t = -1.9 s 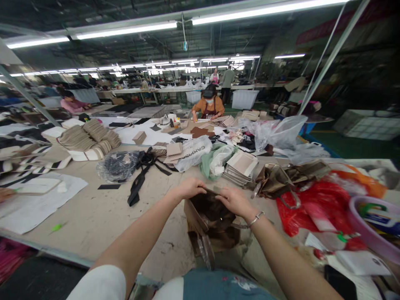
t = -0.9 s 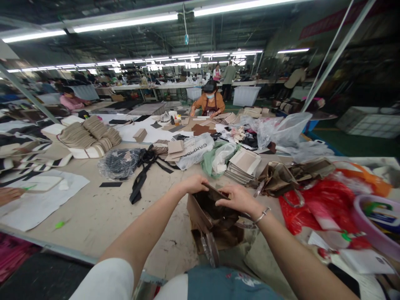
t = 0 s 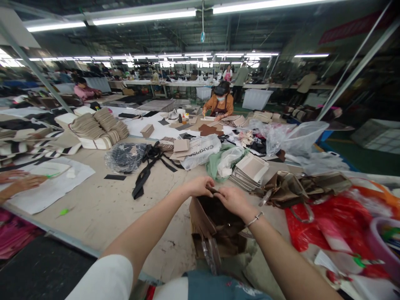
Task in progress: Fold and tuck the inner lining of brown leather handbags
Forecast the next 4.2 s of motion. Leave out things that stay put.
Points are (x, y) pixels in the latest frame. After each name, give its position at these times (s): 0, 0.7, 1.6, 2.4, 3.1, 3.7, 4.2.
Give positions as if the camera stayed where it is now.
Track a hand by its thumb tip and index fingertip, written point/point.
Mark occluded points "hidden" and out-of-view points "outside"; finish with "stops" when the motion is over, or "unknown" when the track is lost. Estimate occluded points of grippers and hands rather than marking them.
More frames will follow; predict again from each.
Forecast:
brown leather handbag: (216, 224) (215, 226) (218, 224) (218, 223) (221, 221) (222, 224) (225, 225)
left hand: (212, 198)/(213, 189) (210, 197)/(208, 194) (203, 193)/(212, 189) (213, 189)/(214, 188) (218, 195)/(208, 174) (207, 193)/(212, 181) (214, 188)/(217, 188)
right hand: (215, 194)/(219, 198) (216, 200)/(213, 193) (220, 193)/(222, 197) (223, 191)/(223, 194) (222, 186)/(221, 187) stops

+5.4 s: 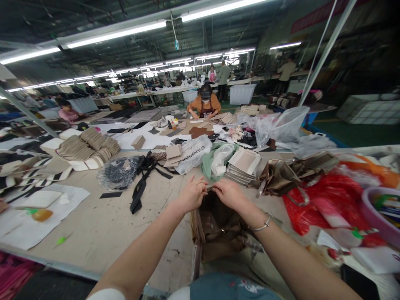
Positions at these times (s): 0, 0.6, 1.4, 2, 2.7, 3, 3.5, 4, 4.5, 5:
left hand: (204, 193)/(207, 194) (199, 191)/(201, 194) (201, 195)/(201, 196) (201, 188)/(201, 190) (200, 186)/(201, 187) (200, 186)/(201, 187) (200, 191)/(201, 188) stops
right hand: (214, 189)/(214, 191) (206, 187)/(206, 188) (205, 182)/(208, 185) (209, 192)/(208, 189) (209, 185)/(212, 189) (205, 191)/(205, 184) (206, 187)/(208, 188) (205, 190)/(203, 183) (202, 188)/(202, 189) (201, 187)/(205, 193)

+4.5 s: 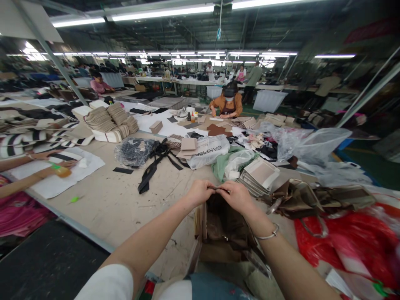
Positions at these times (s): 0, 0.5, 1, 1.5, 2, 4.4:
brown leather handbag: (223, 227) (223, 228) (223, 226) (224, 228) (228, 234) (226, 212)
left hand: (214, 191)/(217, 190) (214, 190)/(218, 191) (216, 191)/(221, 187) (216, 190)/(218, 191) (222, 196)/(227, 189) (214, 214)/(214, 193)
right hand: (219, 190)/(217, 190) (218, 188)/(220, 195) (233, 201)/(232, 192) (225, 191)/(226, 195) (228, 199)/(227, 184) unknown

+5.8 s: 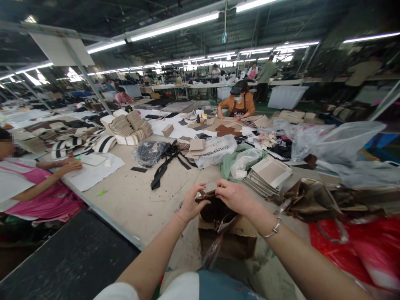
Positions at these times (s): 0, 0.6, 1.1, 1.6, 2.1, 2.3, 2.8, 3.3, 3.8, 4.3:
left hand: (208, 200)/(205, 189) (205, 202)/(208, 197) (206, 203)/(209, 198) (206, 202)/(209, 200) (205, 201)/(209, 200) (206, 200)/(209, 200) (206, 200)/(202, 185) (206, 200)/(208, 195) (207, 202)/(209, 200) (206, 202)/(207, 194)
right hand: (219, 194)/(219, 196) (220, 198)/(213, 198) (220, 198)/(213, 198) (219, 199)/(216, 200) (216, 199)/(216, 201) (216, 199)/(218, 201) (214, 196)/(218, 198) (214, 195)/(218, 197) (216, 200)/(219, 201) (215, 200)/(208, 199)

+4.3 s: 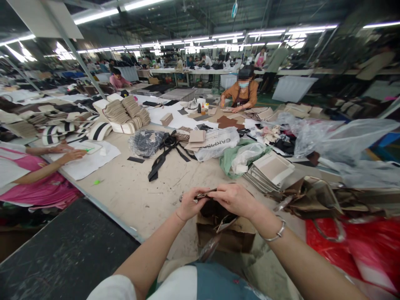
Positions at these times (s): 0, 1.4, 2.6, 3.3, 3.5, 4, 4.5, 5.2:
left hand: (206, 198)/(207, 191) (208, 198)/(210, 193) (208, 197)/(211, 193) (209, 199)/(211, 194) (209, 199)/(211, 194) (208, 200)/(212, 193) (211, 199)/(217, 195) (212, 198)/(216, 198)
right hand: (216, 198)/(208, 196) (216, 197)/(210, 197) (217, 194)/(218, 194) (218, 197)/(215, 197) (218, 198)/(215, 197) (219, 197)/(217, 197) (221, 196)/(221, 199) (222, 196)/(222, 197)

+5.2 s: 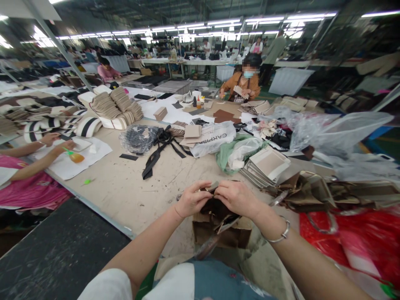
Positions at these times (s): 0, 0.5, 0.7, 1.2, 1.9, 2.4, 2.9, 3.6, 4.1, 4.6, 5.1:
brown leather handbag: (215, 213) (215, 214) (215, 214) (214, 211) (218, 208) (220, 207) (221, 206) (224, 205) stops
left hand: (208, 197)/(212, 197) (208, 198)/(213, 198) (209, 198)/(213, 194) (211, 193)/(212, 188) (208, 189)/(210, 187) (209, 189)/(211, 189) (213, 189)/(215, 188) (214, 190)/(213, 193) (214, 188)/(216, 184) (215, 185)/(215, 184) (214, 183)/(213, 183)
right hand: (218, 195)/(218, 196) (217, 196)/(216, 198) (217, 195)/(218, 198) (217, 189)/(219, 192) (220, 188)/(226, 190) (222, 184)/(227, 186) (223, 184)/(227, 186) (230, 183)/(233, 184) (231, 185)/(231, 180) (234, 181)/(236, 183) (232, 183)/(235, 183)

